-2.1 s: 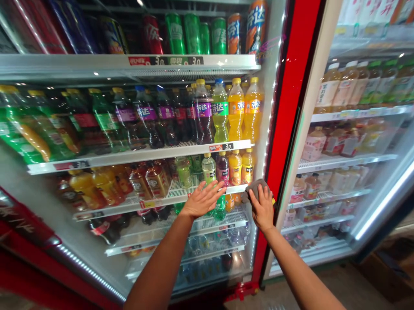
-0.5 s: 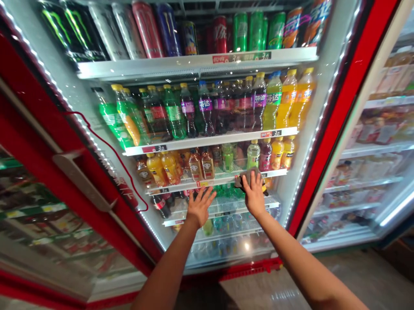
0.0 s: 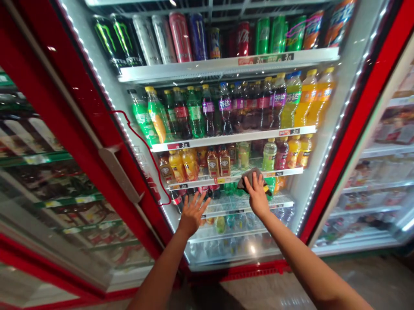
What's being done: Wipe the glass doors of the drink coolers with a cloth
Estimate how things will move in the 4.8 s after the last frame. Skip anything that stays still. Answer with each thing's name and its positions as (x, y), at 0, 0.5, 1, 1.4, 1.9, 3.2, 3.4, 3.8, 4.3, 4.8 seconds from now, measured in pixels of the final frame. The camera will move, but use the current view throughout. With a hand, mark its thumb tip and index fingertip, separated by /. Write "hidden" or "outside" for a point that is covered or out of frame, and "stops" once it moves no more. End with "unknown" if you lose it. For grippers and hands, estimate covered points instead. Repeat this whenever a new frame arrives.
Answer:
dark gray cleaning cloth: (252, 180) (235, 185) (221, 188) (225, 201) (208, 202) (171, 215) (162, 208) (157, 214) (166, 225) (175, 220)
left hand: (202, 215)/(209, 199) (187, 216)/(198, 198) (188, 216)/(197, 201) (190, 216)/(197, 200) (161, 225)/(170, 207) (142, 236)/(151, 218) (140, 238)/(146, 220) (138, 243)/(144, 223) (142, 249)/(146, 228) (160, 251)/(162, 230)
right hand: (255, 193)/(245, 180) (238, 197)/(226, 185) (223, 198)/(210, 191) (228, 206)/(215, 205) (209, 207)/(197, 202) (168, 223)/(158, 223) (163, 219)/(152, 216) (158, 225)/(147, 222) (164, 232)/(154, 233) (175, 229)/(165, 224)

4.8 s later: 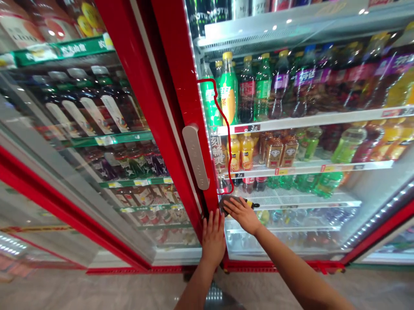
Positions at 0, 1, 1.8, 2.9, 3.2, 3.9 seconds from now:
dark gray cleaning cloth: (232, 205) (269, 193) (296, 199) (337, 174) (333, 191) (373, 186)
left hand: (222, 235)/(224, 214) (244, 222)/(253, 205) (261, 213)/(276, 203) (292, 199)/(309, 193) (299, 198)/(316, 193) (303, 199)/(318, 191)
right hand: (233, 214)/(224, 208) (269, 205)/(267, 191) (285, 197)/(306, 194) (319, 179)/(344, 170) (326, 187)/(352, 186) (365, 182)/(388, 181)

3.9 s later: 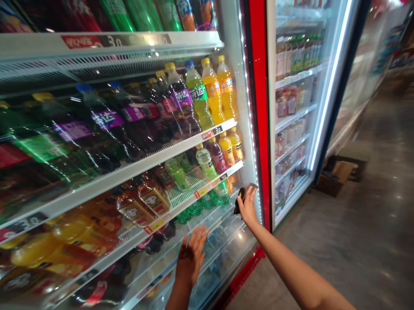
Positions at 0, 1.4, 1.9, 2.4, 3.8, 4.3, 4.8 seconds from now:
dark gray cleaning cloth: (244, 197) (253, 179) (257, 182) (264, 185) (258, 181) (244, 206) (230, 220)
right hand: (238, 197)/(250, 187) (250, 188)/(253, 175) (255, 193)/(257, 182) (263, 190)/(264, 183) (252, 184)/(254, 176) (244, 208)/(241, 203) (231, 223)/(227, 221)

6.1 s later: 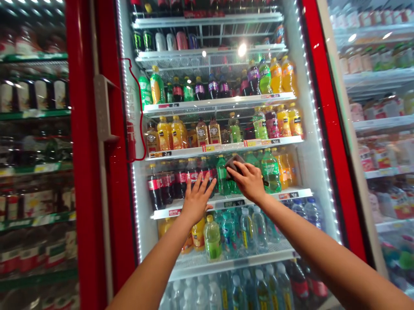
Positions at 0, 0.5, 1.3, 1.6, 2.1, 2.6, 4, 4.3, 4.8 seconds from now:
dark gray cleaning cloth: (235, 166) (227, 175) (216, 157) (211, 177) (201, 176) (177, 190) (178, 193) (137, 189) (119, 158)
left hand: (211, 206)/(216, 180) (206, 212)/(210, 185) (191, 216)/(196, 190) (193, 217)/(197, 191) (176, 225)/(168, 198) (172, 211)/(165, 192) (184, 202)/(185, 186) (153, 192)/(147, 177) (133, 164)/(126, 151)
right hand: (238, 177)/(230, 168) (232, 183)/(222, 176) (215, 168)/(208, 157) (214, 184)/(202, 181) (202, 185)/(193, 181) (179, 190)/(173, 179) (226, 199)/(216, 192) unknown

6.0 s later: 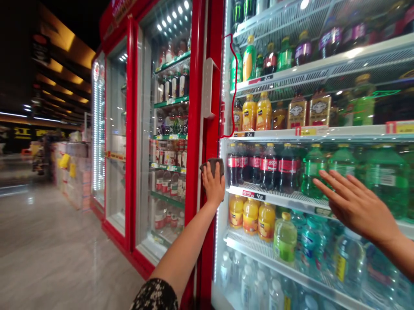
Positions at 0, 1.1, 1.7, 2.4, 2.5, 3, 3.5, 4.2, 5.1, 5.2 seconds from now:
dark gray cleaning cloth: (213, 169) (241, 162) (260, 176) (260, 154) (276, 154) (300, 162) (323, 160) (359, 200) outside outside
left hand: (222, 179)/(218, 166) (249, 171)/(249, 156) (267, 193)/(279, 180) (274, 169)/(275, 149) (288, 171)/(290, 150) (316, 182)/(323, 157) (339, 181)/(354, 154) (364, 221)/outside outside outside
right hand: (325, 201)/(316, 182) (327, 193)/(314, 176) (328, 192)/(313, 176) (332, 189)/(321, 172) (335, 189)/(321, 174) (404, 205)/(374, 184) outside/(388, 195) outside outside outside

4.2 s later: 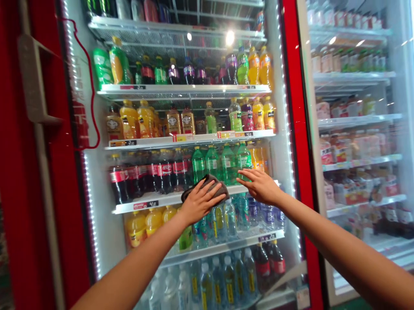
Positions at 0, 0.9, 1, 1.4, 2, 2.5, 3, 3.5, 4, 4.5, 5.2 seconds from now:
dark gray cleaning cloth: (208, 190) (233, 173) (234, 187) (236, 160) (251, 177) (257, 165) (271, 163) (287, 163) (294, 171) (286, 183) (252, 190)
left hand: (213, 202)/(226, 191) (239, 187)/(250, 173) (239, 201)/(254, 190) (244, 176)/(252, 159) (257, 192)/(268, 180) (266, 180)/(275, 165) (280, 178)/(290, 164) (299, 175)/(307, 163) (305, 184)/(315, 176) (293, 195)/(304, 186) (258, 205)/(271, 198)
right hand: (250, 186)/(236, 180) (271, 188)/(259, 174) (272, 190)/(259, 175) (274, 191)/(261, 176) (285, 199)/(272, 186) (294, 198)/(283, 181) (304, 195)/(297, 177) (323, 195)/(315, 176) (331, 200)/(322, 182) (329, 205)/(318, 189) (293, 203)/(285, 187)

